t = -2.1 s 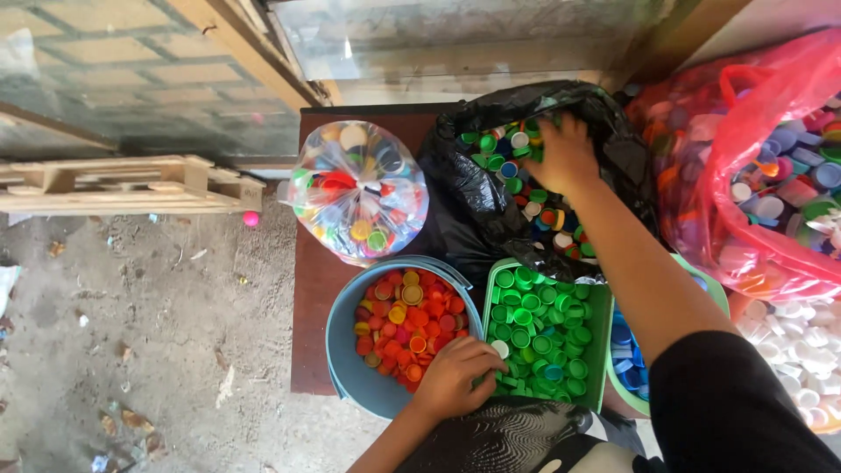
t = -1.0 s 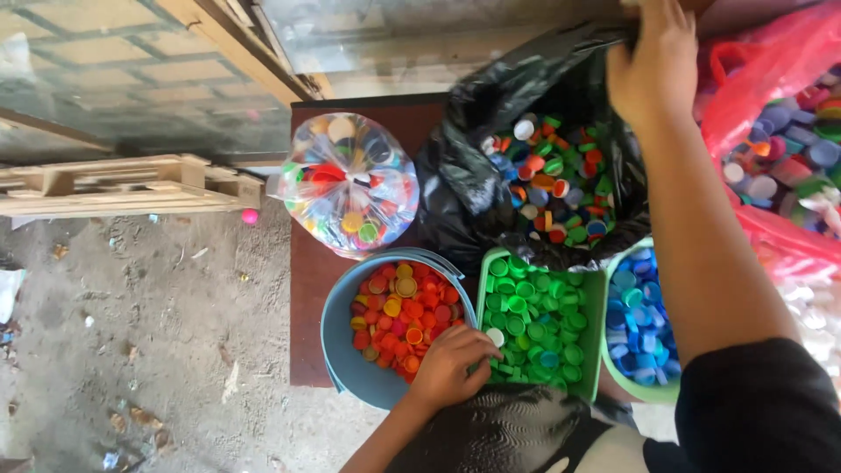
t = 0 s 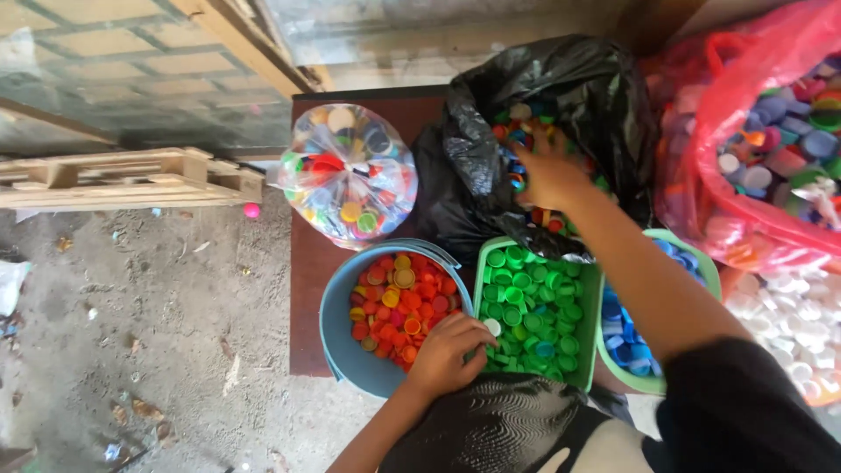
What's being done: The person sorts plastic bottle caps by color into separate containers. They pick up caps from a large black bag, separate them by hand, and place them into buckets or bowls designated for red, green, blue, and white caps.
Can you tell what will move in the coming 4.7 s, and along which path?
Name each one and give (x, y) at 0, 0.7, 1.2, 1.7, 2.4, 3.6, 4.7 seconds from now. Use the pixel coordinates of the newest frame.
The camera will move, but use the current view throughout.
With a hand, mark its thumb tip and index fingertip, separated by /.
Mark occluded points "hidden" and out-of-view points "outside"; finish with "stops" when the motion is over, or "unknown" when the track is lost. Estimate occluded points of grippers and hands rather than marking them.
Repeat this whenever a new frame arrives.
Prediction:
handful of mixed bottle caps: hidden (524, 162) (551, 157) (489, 286) (496, 316) (508, 312) (503, 302)
white cap with orange inside: hidden hidden hidden (510, 308) (501, 328) (514, 337) (510, 325)
green bottle cap: hidden hidden (559, 154) (493, 277) (498, 333) (520, 327) hidden
left hand: (484, 354)/(491, 348) (479, 350)/(485, 344) (469, 300)/(473, 291) (473, 265)/(496, 255) (480, 275)/(495, 271) (484, 295)/(497, 280) (480, 284)/(488, 270)
right hand: (523, 206)/(508, 142) (517, 179)/(515, 150) (544, 173)/(538, 150) (482, 292)/(476, 282) (511, 349)/(494, 314) (556, 363)/(537, 333) (528, 323)/(525, 303)

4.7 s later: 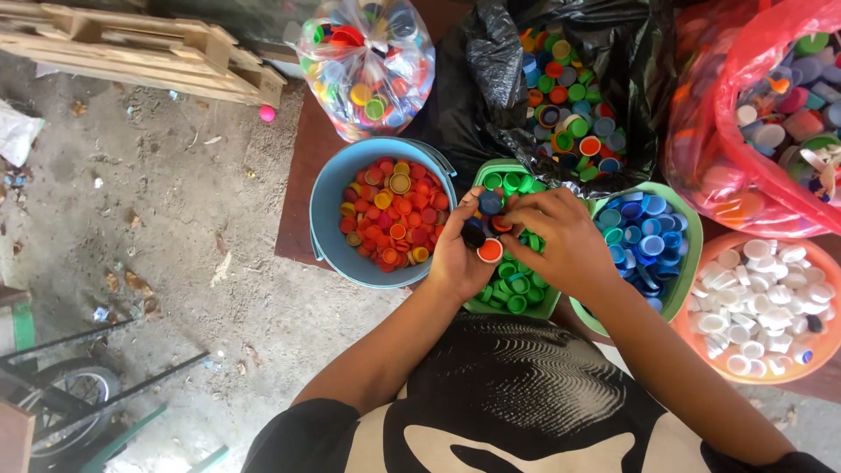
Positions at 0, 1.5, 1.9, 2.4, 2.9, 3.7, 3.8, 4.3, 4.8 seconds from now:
handful of mixed bottle caps: (488, 226) (469, 216) (470, 216) (459, 220) (468, 221) (484, 223) (495, 226) (521, 242) (521, 245)
white cap with orange inside: (489, 250) (471, 245) (472, 241) (396, 195) (354, 195) hidden hidden hidden hidden
left hand: (469, 202)/(480, 191) (452, 192)/(467, 188) (456, 201)/(473, 193) (447, 202)/(476, 195) (434, 202)/(463, 194) (473, 205)/(483, 198) (483, 207)/(493, 201) (509, 224)/(522, 212) (504, 227)/(514, 218)
right hand: (507, 244)/(508, 223) (472, 263)/(470, 231) (465, 262)/(464, 233) (406, 220)/(391, 174) (362, 211)/(335, 177) (728, 274)/(728, 274) (731, 275)/(727, 269) (547, 272)/(551, 246) (582, 246)/(595, 217)

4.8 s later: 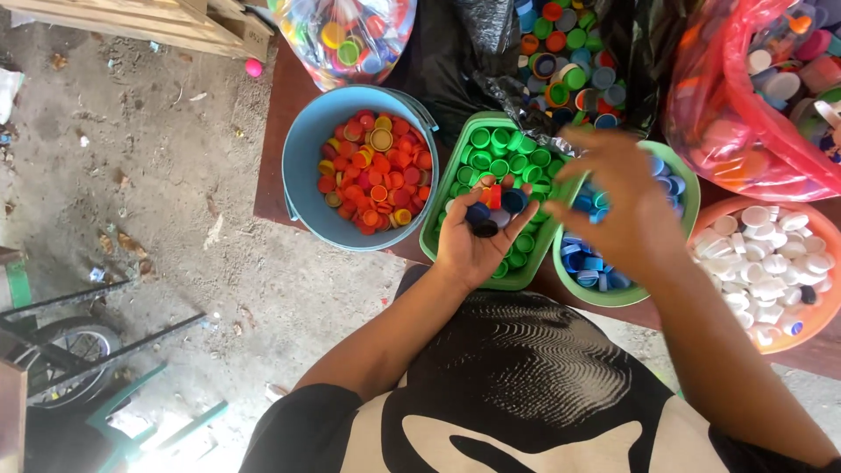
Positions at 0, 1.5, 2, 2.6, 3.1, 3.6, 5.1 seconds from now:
handful of mixed bottle caps: (495, 210) (512, 213) (514, 219) (519, 225) (531, 220) hidden hidden
pale lavender bottle cap: (499, 217) (517, 222) (523, 225) (530, 228) (529, 229) (623, 222) hidden
red bottle cap: (494, 197) (521, 198) hidden hidden hidden (537, 210) (535, 215)
yellow bottle cap: hidden hidden hidden hidden (535, 204) (529, 210) (545, 221)
left hand: (477, 190)/(488, 181) (506, 195)/(530, 173) (498, 190)/(529, 189) (498, 190)/(537, 184) (506, 189)/(550, 179) (514, 196)/(549, 182) (540, 220)/(543, 204)
right hand: (551, 207)/(565, 175) (554, 216)/(555, 194) (518, 237)/(515, 213) (520, 245)/(524, 220) (554, 250)/(538, 220) (607, 232)/(598, 227) (547, 219)/(550, 205)

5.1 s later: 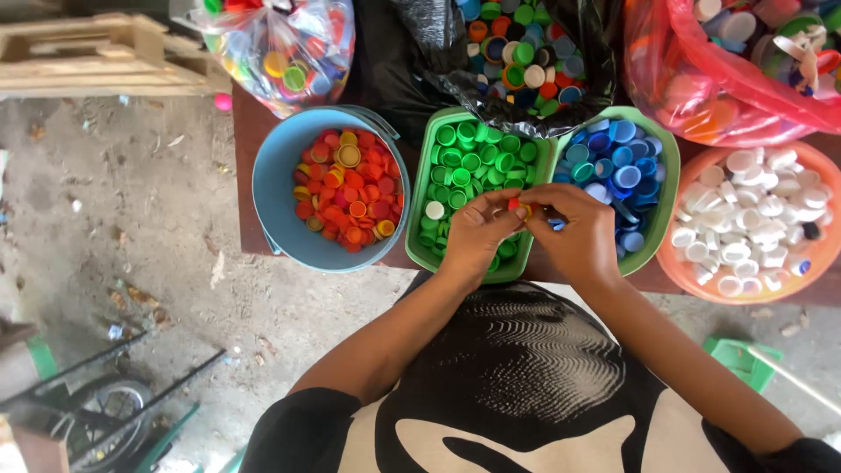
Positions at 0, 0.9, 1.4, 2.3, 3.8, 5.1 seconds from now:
red bottle cap: (514, 205) (458, 215) (444, 215) (363, 191) hidden hidden
yellow bottle cap: (524, 210) (475, 214) (507, 221) hidden hidden hidden
left hand: (520, 210)/(521, 192) (447, 206)/(462, 197) (430, 199)/(457, 199) (428, 205)/(464, 189) (397, 195)/(416, 172) (423, 206)/(435, 185)
right hand: (525, 210)/(525, 194) (474, 225)/(474, 201) (519, 208)/(506, 191) (484, 199)/(478, 174) (469, 231)/(463, 212) (437, 229)/(447, 200)

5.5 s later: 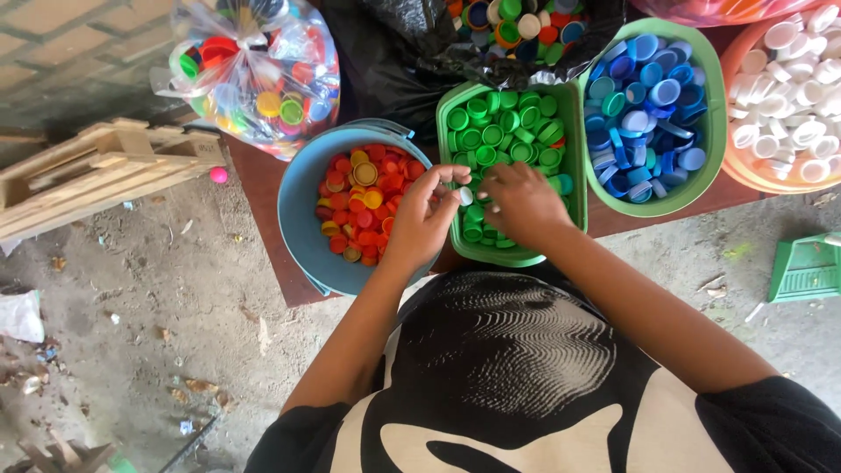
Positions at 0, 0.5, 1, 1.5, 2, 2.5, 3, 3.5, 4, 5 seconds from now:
white bottle cap: (464, 196) (548, 185) (644, 122) (691, 119) (735, 117) hidden hidden hidden hidden hidden
orange-red bottle cap: (559, 143) (559, 143) (559, 143) (559, 143) (559, 143) (559, 143) (559, 143) (553, 152) (556, 153) (543, 158)
left hand: (458, 196)/(465, 173) (460, 195)/(468, 174) (461, 193)/(468, 174) (465, 215)/(473, 189) (485, 269)/(494, 252) (480, 294)/(493, 292) (466, 287)/(482, 273) (473, 283)/(481, 265) (468, 277)/(475, 265) (453, 289)/(469, 258)
right hand: (492, 214)/(484, 197) (537, 215)/(510, 177) (506, 224)/(498, 206) (562, 195)/(560, 180) (731, 159)/(754, 128) (548, 249)/(542, 235) (575, 165)/(572, 153) (568, 166)/(573, 161) (577, 198)/(557, 191) (556, 176)/(547, 157)

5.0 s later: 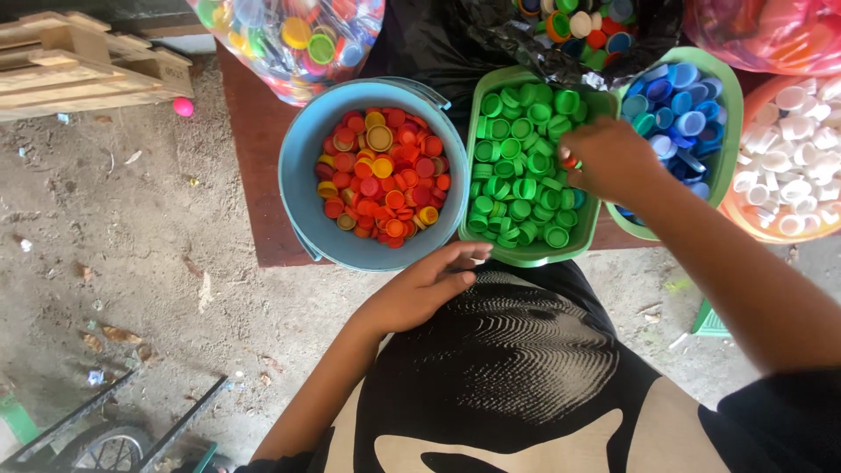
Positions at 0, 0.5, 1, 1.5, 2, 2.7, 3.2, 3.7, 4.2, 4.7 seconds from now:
orange-red bottle cap: (569, 162) (536, 183) (597, 190) hidden hidden hidden hidden hidden hidden hidden
left hand: (471, 279)/(488, 250) (501, 224)/(509, 183) (532, 236)/(534, 209) (508, 241)/(520, 224) (446, 238)/(456, 221) (452, 256)/(461, 220) (456, 252)/(465, 218) (457, 253)/(463, 221) (454, 252)/(456, 220) (450, 205)/(409, 148)
right hand: (575, 182)/(569, 162) (544, 181)/(528, 174) (608, 177)/(586, 165) (526, 221)/(519, 176) (557, 138)/(550, 126) (583, 175)/(574, 158) (564, 217)/(550, 167) (556, 204)/(553, 182) (548, 230)/(539, 210) (634, 207)/(632, 188)

